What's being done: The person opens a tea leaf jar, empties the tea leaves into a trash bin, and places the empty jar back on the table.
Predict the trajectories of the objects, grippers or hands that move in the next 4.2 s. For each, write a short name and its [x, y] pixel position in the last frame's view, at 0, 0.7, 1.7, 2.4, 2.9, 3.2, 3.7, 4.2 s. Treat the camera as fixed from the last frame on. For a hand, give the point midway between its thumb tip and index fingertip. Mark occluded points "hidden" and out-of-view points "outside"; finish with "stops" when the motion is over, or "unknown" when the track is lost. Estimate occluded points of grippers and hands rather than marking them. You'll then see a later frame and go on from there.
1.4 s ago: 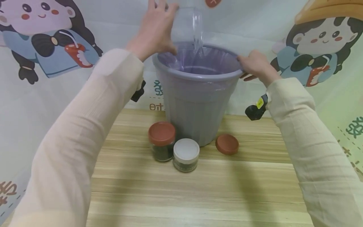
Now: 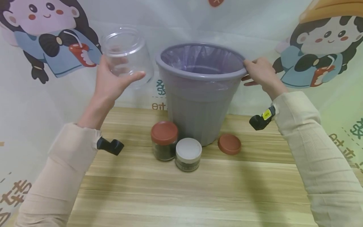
large clear jar: [128, 58] [161, 116] [225, 154] [226, 157] [226, 155] [226, 152] [226, 147] [225, 145]
left hand: [132, 65] [161, 118] [217, 152] [217, 156] [217, 155] [217, 153] [217, 150] [213, 147]

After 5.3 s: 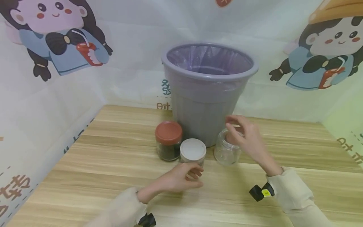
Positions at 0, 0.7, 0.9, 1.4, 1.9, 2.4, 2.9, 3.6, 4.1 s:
short clear tea jar: [192, 159] [192, 159] [192, 162] [194, 165] [195, 171] stops
white jar lid: [193, 150] [193, 150] [193, 150] [195, 153] [196, 160] stops
left hand: [197, 173] [179, 158] [181, 157] [183, 158] [189, 161] [190, 161] unknown
right hand: [219, 121] [192, 144] [189, 147] [190, 151] [191, 156] [188, 157] stops

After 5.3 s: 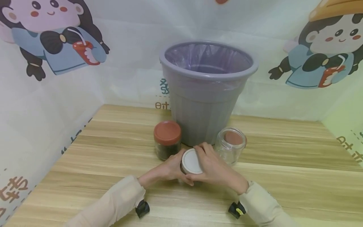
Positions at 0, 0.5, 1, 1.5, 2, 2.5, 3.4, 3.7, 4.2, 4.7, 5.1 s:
white jar lid: [193, 161] [193, 162] [193, 162] [193, 162] [193, 162] [193, 162] [194, 162] [194, 162] [201, 159] [238, 181] [249, 167]
right hand: [185, 158] [186, 158] [185, 159] [186, 159] [185, 158] [185, 160] [187, 159] [188, 159] [193, 156] [225, 174] [238, 163]

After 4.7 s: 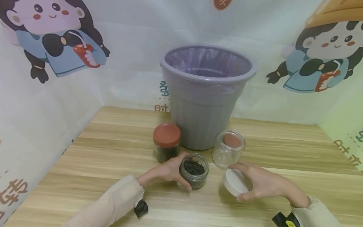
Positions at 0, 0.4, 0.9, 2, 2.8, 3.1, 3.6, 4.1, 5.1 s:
short clear tea jar: [194, 171] [194, 171] [195, 171] [194, 163] [139, 88] [137, 61] [156, 29] [171, 25] [185, 28]
white jar lid: [237, 183] [248, 169] [247, 163] stops
left hand: [187, 168] [188, 169] [188, 169] [188, 161] [141, 92] [137, 68] [153, 39] [164, 30] [177, 23]
right hand: [224, 176] [237, 166] [236, 160] [240, 129] [246, 70] [243, 61] [236, 60] [233, 69] [236, 69]

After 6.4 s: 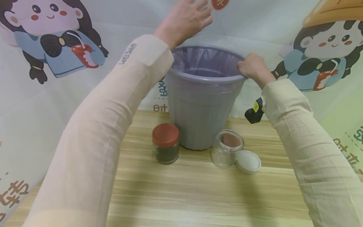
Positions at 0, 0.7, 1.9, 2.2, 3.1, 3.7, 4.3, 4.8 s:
short clear tea jar: [187, 30] [191, 37] [186, 48] [186, 44] [166, 24] [136, 57] [167, 121] [193, 148]
left hand: [192, 22] [188, 41] [191, 43] [186, 38] [164, 34] [139, 63] [165, 120] [188, 147]

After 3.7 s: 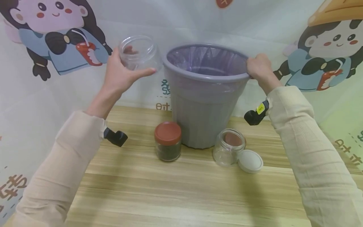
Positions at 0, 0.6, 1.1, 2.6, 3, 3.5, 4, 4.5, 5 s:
short clear tea jar: [140, 55] [170, 119] [195, 146] [199, 160] stops
left hand: [143, 61] [168, 118] [191, 145] [194, 156] [195, 157] [195, 158] [194, 157] [189, 154] [180, 156]
right hand: [241, 67] [241, 68] [240, 68] [241, 66] [240, 67] [239, 68] [239, 68] [236, 65] [248, 76]

